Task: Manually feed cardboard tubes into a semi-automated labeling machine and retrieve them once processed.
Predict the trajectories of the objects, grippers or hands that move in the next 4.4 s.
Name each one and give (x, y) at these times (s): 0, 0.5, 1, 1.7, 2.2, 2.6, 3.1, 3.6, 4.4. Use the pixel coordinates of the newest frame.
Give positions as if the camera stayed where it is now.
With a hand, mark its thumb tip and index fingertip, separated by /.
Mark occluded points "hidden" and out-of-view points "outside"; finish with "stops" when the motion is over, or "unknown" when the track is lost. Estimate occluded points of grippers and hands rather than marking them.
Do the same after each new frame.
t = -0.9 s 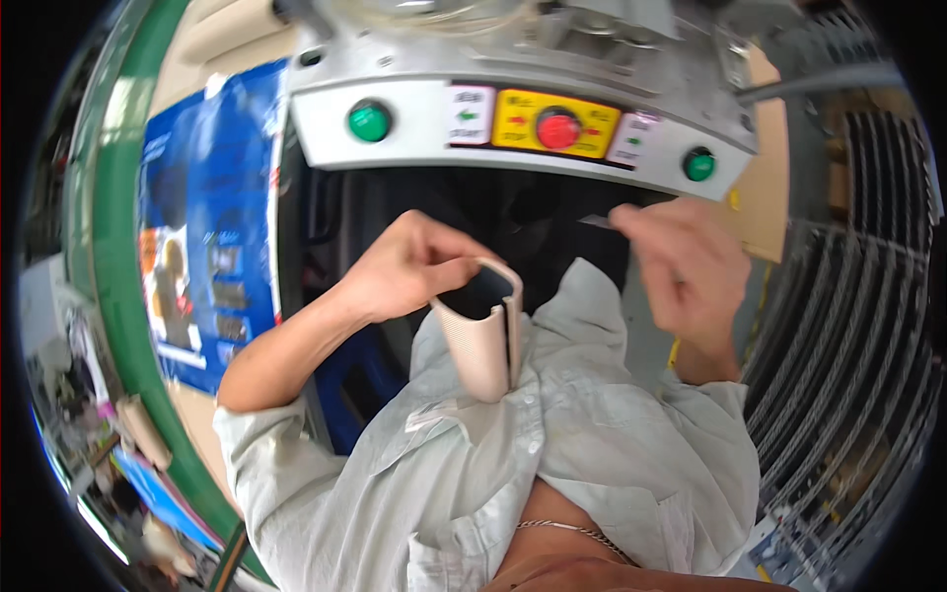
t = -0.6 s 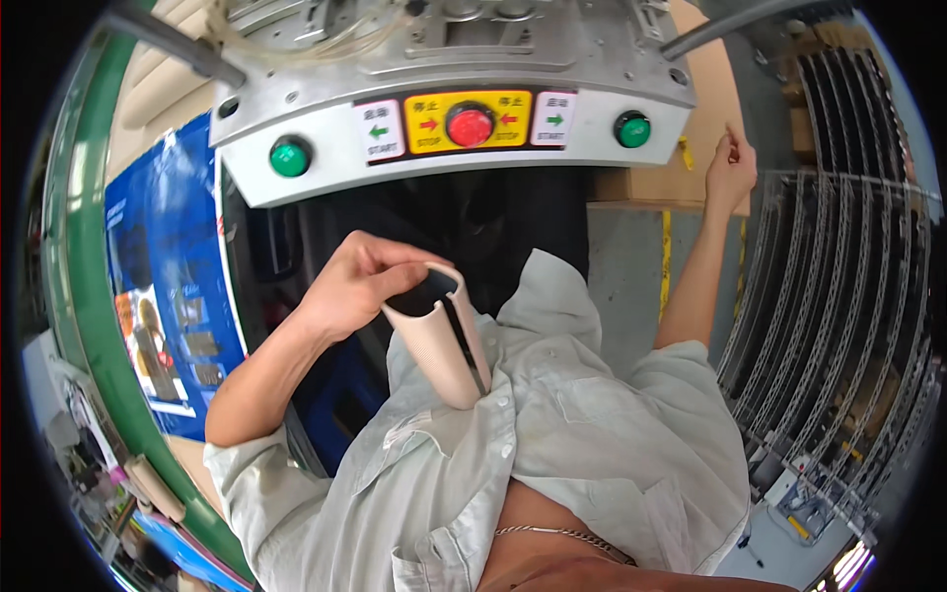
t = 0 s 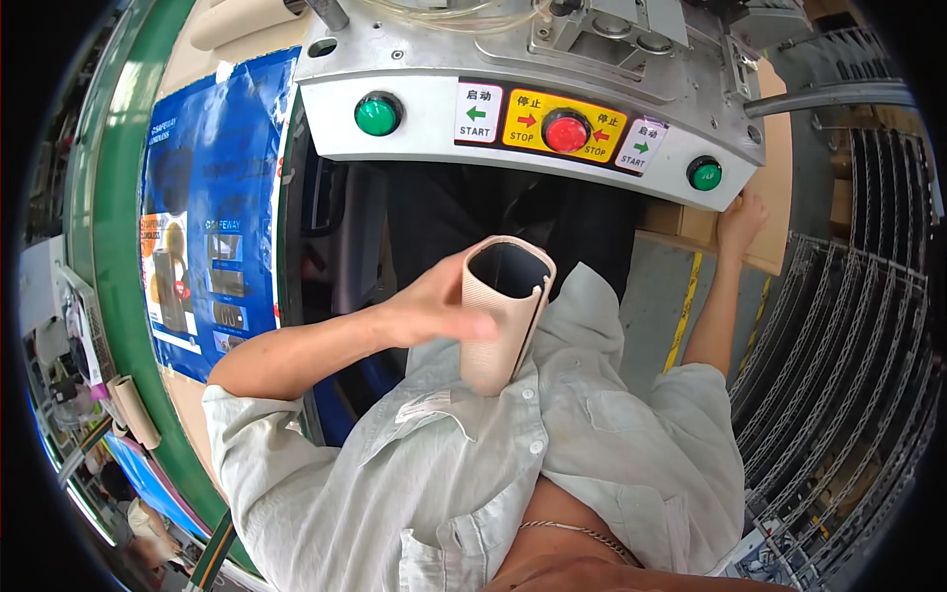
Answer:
beige textured tube: (500, 314) (493, 267) (497, 282) (450, 243) (431, 226) (435, 228) (435, 229) (435, 230) (462, 288)
yellow lighter: (747, 230) (752, 249) (567, 231) (558, 216) (527, 225) (528, 222) (536, 222) (535, 222) (530, 216)
left hand: (495, 312)/(532, 271) (494, 325)/(513, 241) (490, 334)/(509, 261) (470, 273)/(479, 214) (459, 244)/(474, 188) (460, 240)/(476, 190) (461, 238)/(476, 190) (463, 242)/(479, 193) (476, 328)/(496, 269)
right hand: (736, 195)/(741, 186) (762, 224)/(759, 211) (527, 235)/(528, 227) (529, 243)/(531, 215) (510, 240)/(508, 185) (505, 243)/(504, 173) (513, 242)/(514, 166) (517, 244)/(513, 169) (514, 219)/(506, 213)

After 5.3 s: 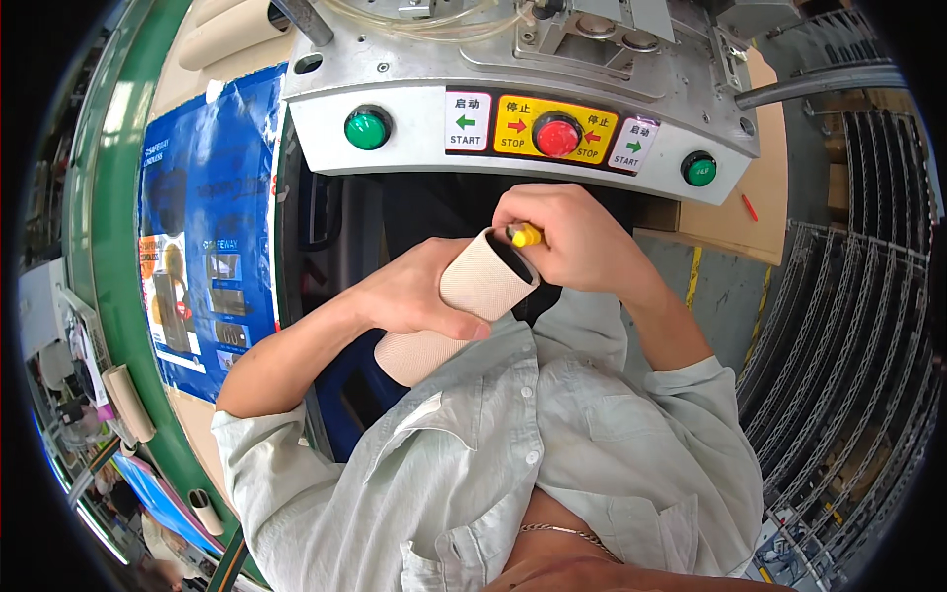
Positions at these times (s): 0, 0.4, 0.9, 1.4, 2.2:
beige textured tube: (456, 306) (463, 284) (187, 162) (218, 83) (241, 18)
yellow lighter: (524, 234) (724, 209) (709, 186) (720, 201) (720, 201)
left hand: (477, 339)/(491, 286) (475, 338)/(486, 255) (229, 169)/(217, 101) (248, 89)/(251, 35) (275, 19)/outside
right hand: (506, 238)/(498, 231) (691, 218)/(696, 172) (712, 192)/(732, 178) (564, 247)/(555, 236) (467, 210)/(480, 220)

